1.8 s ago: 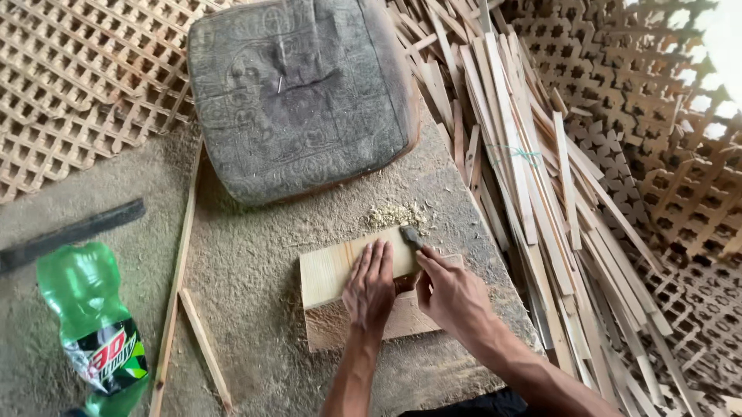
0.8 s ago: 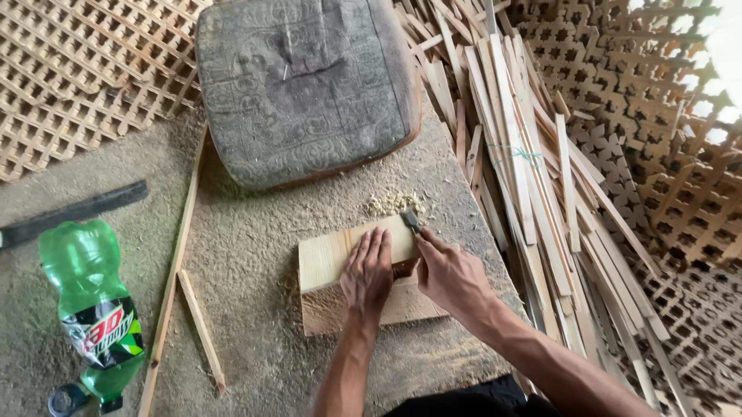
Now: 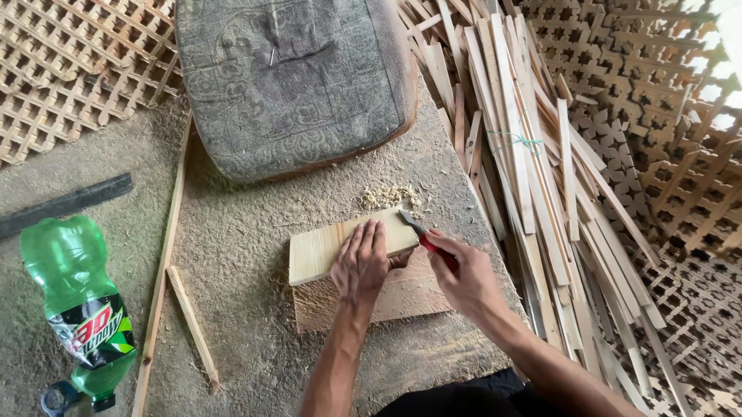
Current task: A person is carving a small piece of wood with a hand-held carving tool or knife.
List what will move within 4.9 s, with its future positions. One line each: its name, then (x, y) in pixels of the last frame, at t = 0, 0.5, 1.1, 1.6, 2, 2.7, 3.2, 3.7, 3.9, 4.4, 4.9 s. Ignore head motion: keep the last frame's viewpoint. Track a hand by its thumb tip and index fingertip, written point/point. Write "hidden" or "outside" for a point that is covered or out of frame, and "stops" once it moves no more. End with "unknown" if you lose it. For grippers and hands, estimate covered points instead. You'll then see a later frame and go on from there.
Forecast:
red-handled chisel: (431, 244) (440, 255) (452, 271) (456, 288) (444, 300) (444, 291) (439, 289) (439, 286) (438, 283) (428, 259) (438, 290)
left hand: (377, 240)/(379, 225) (413, 264)/(383, 232) (355, 282)/(329, 224) (391, 288)/(358, 230) (408, 263)/(386, 231) stops
right hand: (437, 260)/(428, 243) (442, 278)/(429, 256) (457, 291)/(453, 256) (473, 312)/(461, 282) (455, 328)/(447, 295) (453, 316)/(444, 289) (443, 307)/(436, 284) (441, 306)/(437, 282) (442, 304)/(435, 281) (431, 279)/(425, 259) (445, 319)/(434, 291)

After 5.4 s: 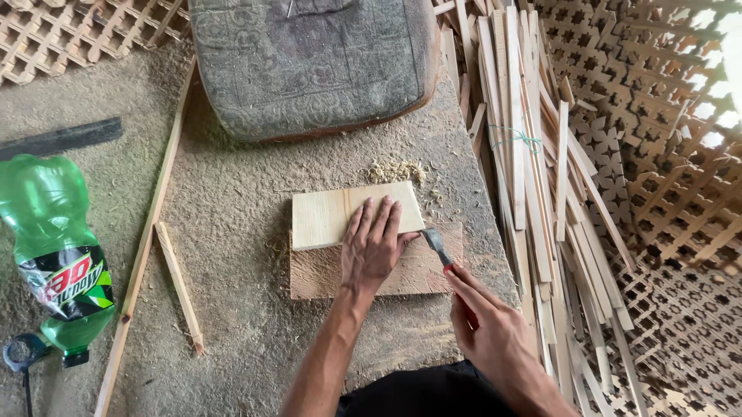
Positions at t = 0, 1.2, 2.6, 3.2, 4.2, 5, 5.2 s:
red-handled chisel: (454, 276) (447, 251) (456, 247) (452, 242) (454, 227) (442, 219) (441, 215)
right hand: (456, 306)/(449, 271) (449, 283)/(443, 255) (465, 267)/(457, 247) (460, 262)/(453, 243) (461, 251)/(450, 226) (443, 239)/(432, 221) (442, 234)/(430, 216)

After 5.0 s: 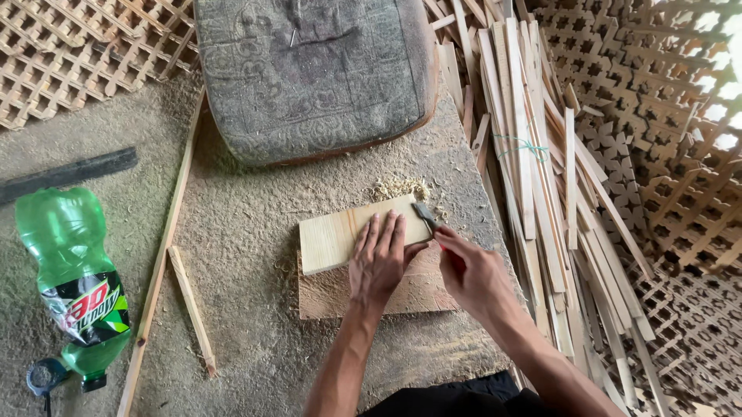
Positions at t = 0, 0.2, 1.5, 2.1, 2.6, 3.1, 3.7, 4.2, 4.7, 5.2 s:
red-handled chisel: (444, 239) (442, 235) (469, 268) (473, 289) (474, 286) (468, 284) (452, 273) (445, 265) stops
small pale wooden board: (364, 234) (364, 232) (362, 236) (343, 184) (350, 246) (350, 242) (357, 247) (357, 245) (361, 247) (361, 249)
left hand: (425, 246)/(399, 216) (425, 244)/(399, 215) (426, 256)/(401, 224) (339, 190)/(336, 200) (338, 282)/(356, 288) (420, 248)/(371, 197) (429, 264)/(390, 214) (426, 261)/(387, 213) (431, 261)/(390, 214) (432, 264)/(390, 216)
right hand: (446, 259)/(434, 241) (444, 254)/(432, 236) (473, 297)/(464, 271) (478, 322)/(469, 293) (480, 317)/(477, 277) (473, 319)/(476, 268) (457, 299)/(454, 263) (453, 291)/(442, 258) (454, 292)/(449, 262) (453, 294)/(447, 262)

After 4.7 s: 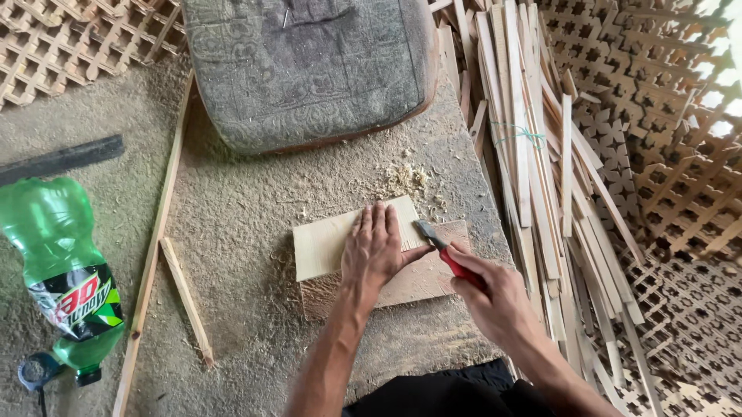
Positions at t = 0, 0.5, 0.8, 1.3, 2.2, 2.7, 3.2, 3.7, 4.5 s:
red-handled chisel: (449, 256) (447, 257) (447, 255) (438, 234) (444, 242) (446, 247) stops
right hand: (454, 282)/(448, 252) (453, 284)/(446, 252) (451, 280)/(446, 249) (442, 256)/(437, 235) (448, 266)/(447, 237) (455, 270)/(444, 243) (454, 271)/(446, 242) (455, 280)/(449, 253) (450, 276)/(446, 248)

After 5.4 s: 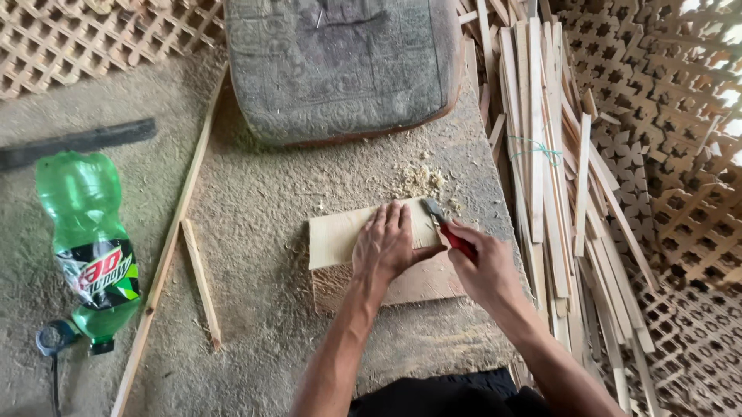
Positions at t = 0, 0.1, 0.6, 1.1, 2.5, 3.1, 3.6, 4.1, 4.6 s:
red-handled chisel: (450, 232) (456, 242) (460, 239) (465, 226) (457, 242) (457, 246) (446, 230) (458, 245) (464, 251)
right hand: (453, 255)/(448, 233) (459, 266)/(451, 241) (466, 262)/(465, 237) (463, 246)/(460, 227) (459, 269)/(451, 246) (461, 271)/(452, 249) (447, 252)/(446, 228) (467, 260)/(463, 236) (476, 265)/(472, 240)

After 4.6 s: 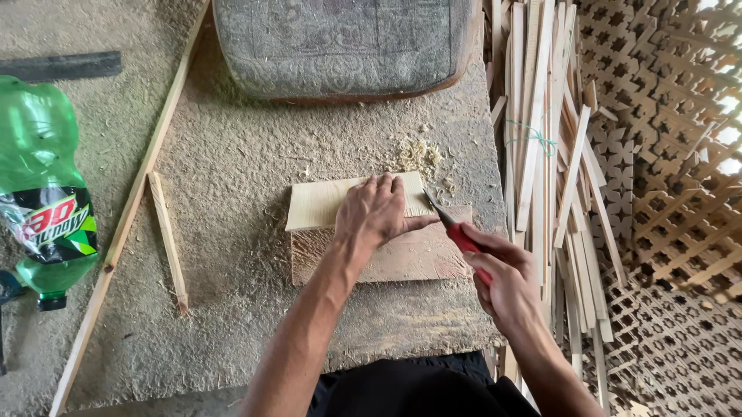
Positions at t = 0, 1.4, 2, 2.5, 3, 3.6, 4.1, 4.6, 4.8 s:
red-handled chisel: (458, 235) (448, 213) (452, 225) (449, 218) (448, 213) (456, 221) (479, 256) (468, 258) (471, 259)
left hand: (438, 216)/(395, 180) (439, 228)/(396, 184) (430, 224)/(394, 187) (429, 223)/(394, 186) (442, 224)/(398, 179) (438, 226)/(398, 182) (406, 216)/(385, 202) (431, 232)/(396, 180) (432, 234)/(396, 178)
right hand: (469, 252)/(468, 225) (455, 244)/(443, 220) (455, 248)/(446, 228) (449, 238)/(443, 218) (448, 238)/(443, 212) (460, 246)/(457, 222) (487, 297)/(485, 253) (475, 288)/(469, 253) (476, 293)/(475, 259)

